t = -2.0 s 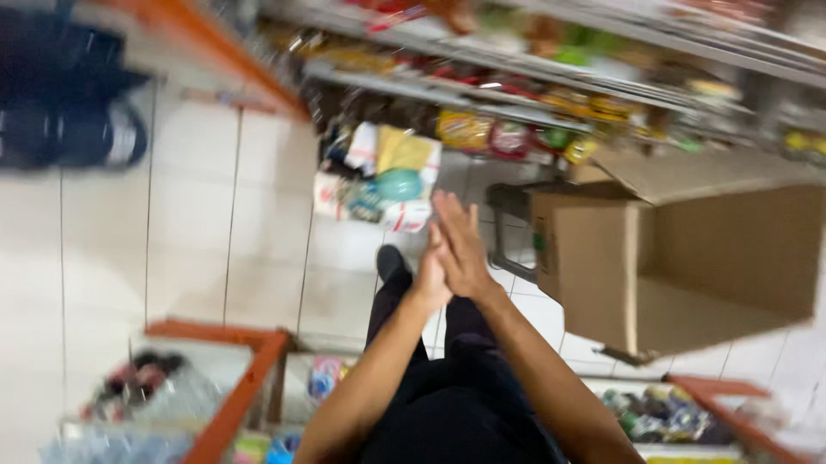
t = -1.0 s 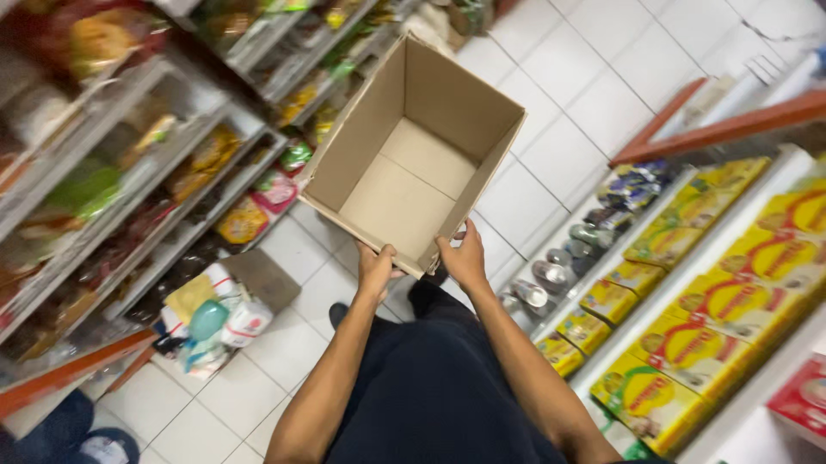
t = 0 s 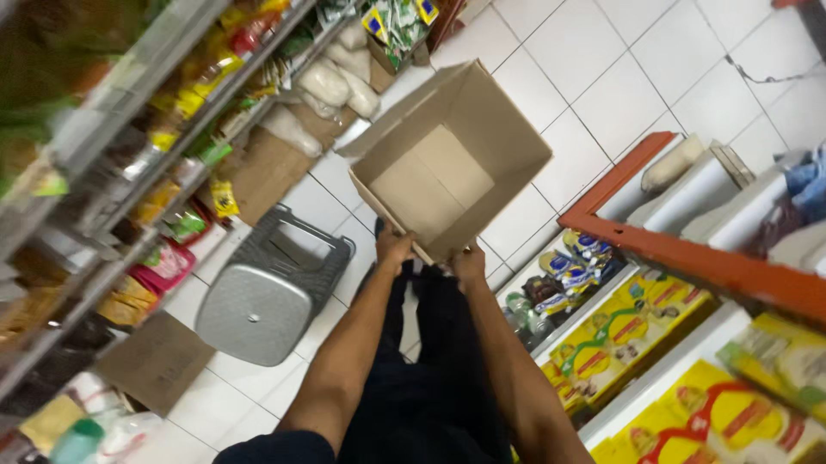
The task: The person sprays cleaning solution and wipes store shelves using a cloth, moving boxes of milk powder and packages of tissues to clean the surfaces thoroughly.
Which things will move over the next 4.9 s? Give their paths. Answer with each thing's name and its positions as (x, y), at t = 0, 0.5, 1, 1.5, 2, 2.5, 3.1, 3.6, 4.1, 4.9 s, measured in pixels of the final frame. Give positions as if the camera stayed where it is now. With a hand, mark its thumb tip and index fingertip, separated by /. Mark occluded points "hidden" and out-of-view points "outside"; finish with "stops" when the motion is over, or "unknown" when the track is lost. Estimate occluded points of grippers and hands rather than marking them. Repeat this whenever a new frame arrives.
empty cardboard box: (445, 161) (430, 138) (434, 129) stops
gray plastic stool: (268, 294) (268, 294) (268, 294) (268, 294) (288, 270) (288, 274) (289, 324) (280, 323) (310, 372) (349, 400)
left hand: (416, 237)/(396, 218) (404, 197)/(392, 189) (384, 201)/(374, 195) (311, 314)/(304, 315) (288, 327)/(295, 326) (285, 336)/(293, 332) (289, 383)/(304, 395) (287, 381)/(299, 393) (320, 429)/(333, 438) (252, 452)/(253, 457)
right hand: (452, 251)/(455, 240) (442, 214)/(441, 200) (435, 197)/(441, 202) (325, 270)/(324, 263) (258, 283)/(231, 268) (245, 289)/(213, 273) (249, 343)/(230, 328) (245, 336)/(225, 325) (276, 393)/(262, 378) (228, 421)/(220, 411)

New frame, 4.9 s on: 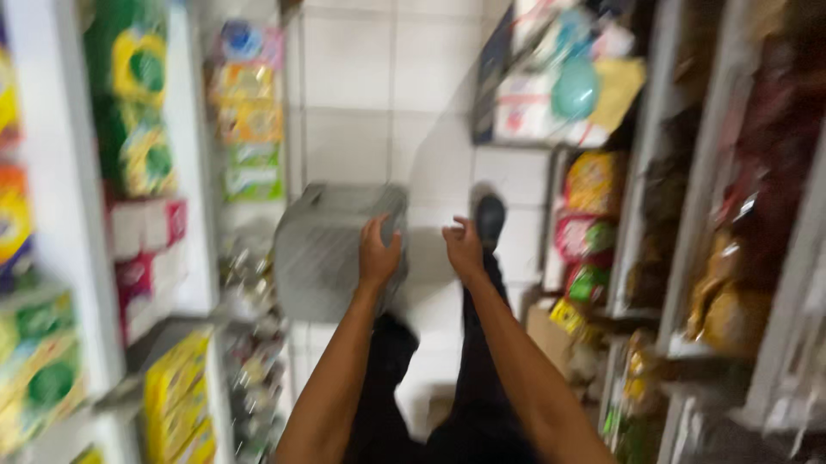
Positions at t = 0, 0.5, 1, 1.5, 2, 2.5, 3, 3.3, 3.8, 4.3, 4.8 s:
cardboard box filled with tissue packs: (558, 77) (558, 77) (560, 79) (557, 90) (545, 103) (542, 113) (471, 158) (377, 261) (285, 348) (290, 341) (275, 355)
left hand: (397, 233)/(386, 215) (494, 107)/(486, 106) (507, 83)/(490, 76) (503, 88)/(489, 79) (485, 107)/(482, 114) (464, 146)/(461, 152) (389, 250)/(389, 251) (345, 370)/(343, 362) (275, 441)/(284, 437) (284, 413)/(292, 405) (273, 433)/(286, 422)
right hand: (443, 234)/(455, 224) (645, 120)/(646, 122) (615, 100)/(616, 92) (599, 100)/(601, 95) (593, 116)/(597, 112) (613, 111)/(612, 98) (589, 50)/(583, 43) (452, 130)/(449, 120) (291, 233)/(287, 212) (298, 250)/(300, 234) (268, 257)/(262, 253)

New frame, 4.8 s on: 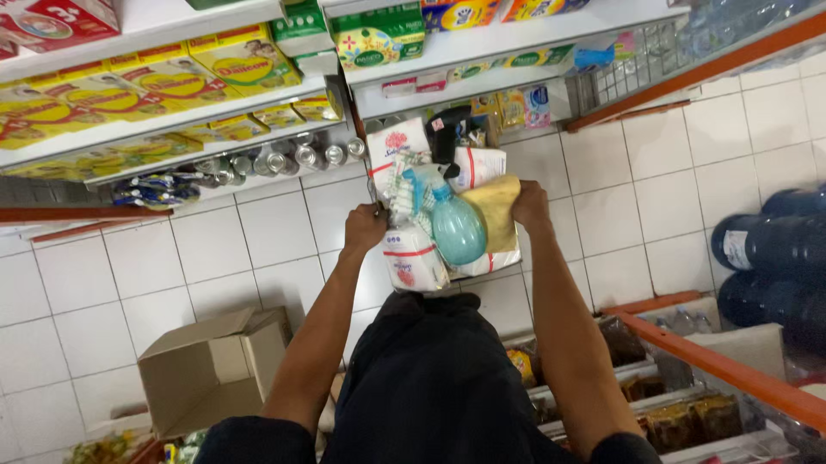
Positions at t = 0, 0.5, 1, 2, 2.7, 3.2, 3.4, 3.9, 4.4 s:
teal spray bottle: (453, 222) (453, 222) (460, 221) (520, 132) outside outside outside stops
green-and-white checkered cloth: (410, 193) (411, 197) (433, 203) (533, 169) (487, 11) outside outside outside (512, 165)
left hand: (383, 211)/(382, 215) (407, 216)/(401, 197) (427, 205)/(422, 194) (580, 179)/(534, 125) outside outside outside outside (507, 167)/(482, 142)
right hand: (508, 191)/(504, 185) (467, 202)/(473, 192) (479, 195)/(479, 186) (546, 131)/(565, 108) (539, 10)/outside outside outside outside (505, 134)/(503, 125)

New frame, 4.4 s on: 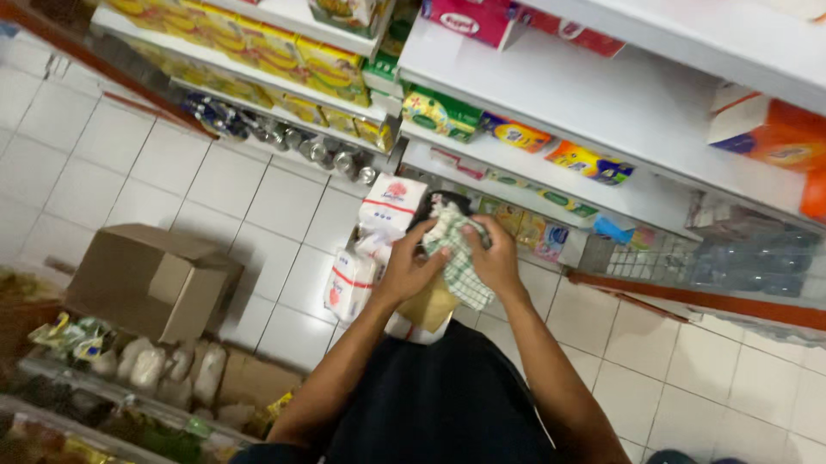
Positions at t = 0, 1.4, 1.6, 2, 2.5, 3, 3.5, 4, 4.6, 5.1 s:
green-and-white checkered cloth: (458, 255) (480, 269) (470, 257) (445, 275) (466, 296) (475, 293) (701, 166) (751, 65) outside outside
yellow cloth: (430, 305) (430, 305) (430, 305) (430, 305) (430, 305) (444, 258) (764, 110) outside outside outside
black barcode scanner: (443, 204) (445, 211) (443, 232) (425, 235) (389, 242) (408, 236) (553, 118) (608, 18) (592, 6) (594, 13)
left hand: (447, 251)/(440, 221) (401, 231)/(409, 232) (415, 262)/(424, 255) (421, 296)/(429, 265) (408, 275)/(401, 262) (429, 275)/(428, 262) (596, 194)/(592, 164) (703, 58)/(688, 19) (668, 48)/(640, 19) (665, 52)/outside
right hand: (466, 228)/(471, 222) (500, 244)/(496, 232) (486, 233)/(482, 220) (445, 249)/(452, 223) (447, 281)/(457, 256) (470, 280)/(476, 257) (713, 150)/(754, 122) (744, 58)/outside outside outside

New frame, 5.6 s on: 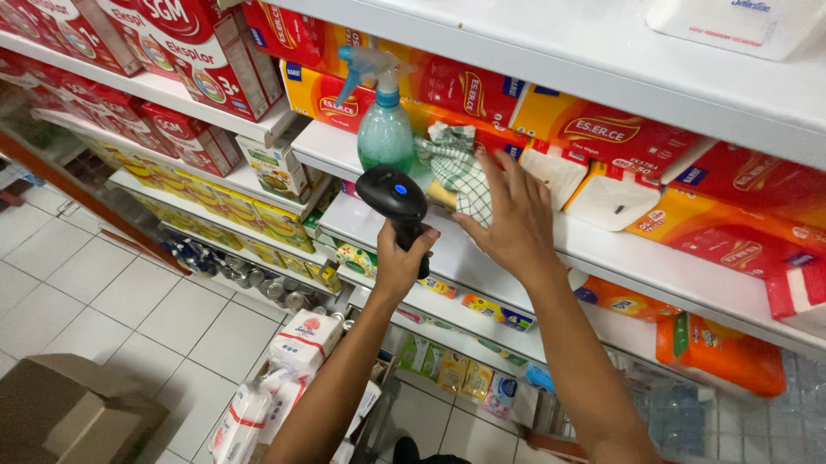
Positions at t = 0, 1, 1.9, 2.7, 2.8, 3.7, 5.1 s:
green-and-white checkered cloth: (461, 171) (468, 189) stops
yellow cloth: (441, 193) (611, 198) (407, 299) (365, 381) (361, 384) (345, 393) (443, 254)
black barcode scanner: (395, 202) (446, 179) (361, 311) (274, 406) (283, 399) (264, 396) (272, 404)
left hand: (434, 232)/(423, 214) (476, 218)/(469, 210) (390, 335)/(378, 317) (286, 430)/(277, 408) (290, 424)/(277, 400) (283, 420)/(258, 389) (400, 234)/(368, 201)
right hand: (461, 217)/(482, 160) (638, 216)/(651, 220) (440, 321)/(463, 314) (393, 378)/(402, 378) (390, 384)/(399, 384) (372, 392)/(379, 394) (457, 255)/(462, 242)

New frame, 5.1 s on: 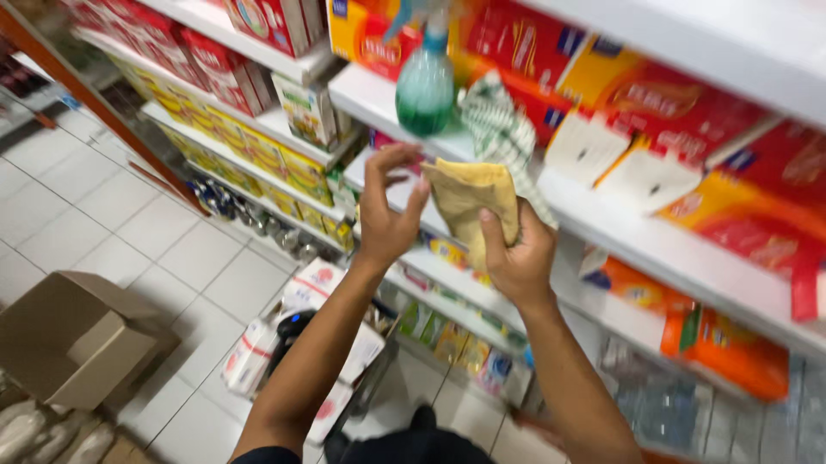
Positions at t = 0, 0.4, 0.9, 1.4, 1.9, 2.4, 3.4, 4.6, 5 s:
teal spray bottle: (425, 85) (435, 55) (361, 160) (396, 224) (790, 278) outside outside outside outside
yellow cloth: (474, 204) (470, 119) (464, 110) (448, 225) outside outside outside outside outside
left hand: (430, 184)/(403, 146) (452, 91)/(406, 45) (392, 186)/(334, 135) (433, 223)/(415, 146) (761, 228)/(781, 171) outside outside outside outside
right hand: (485, 210)/(492, 199) (484, 125)/(491, 119) (475, 120)/(482, 116) (432, 250)/(458, 207) outside outside outside outside outside

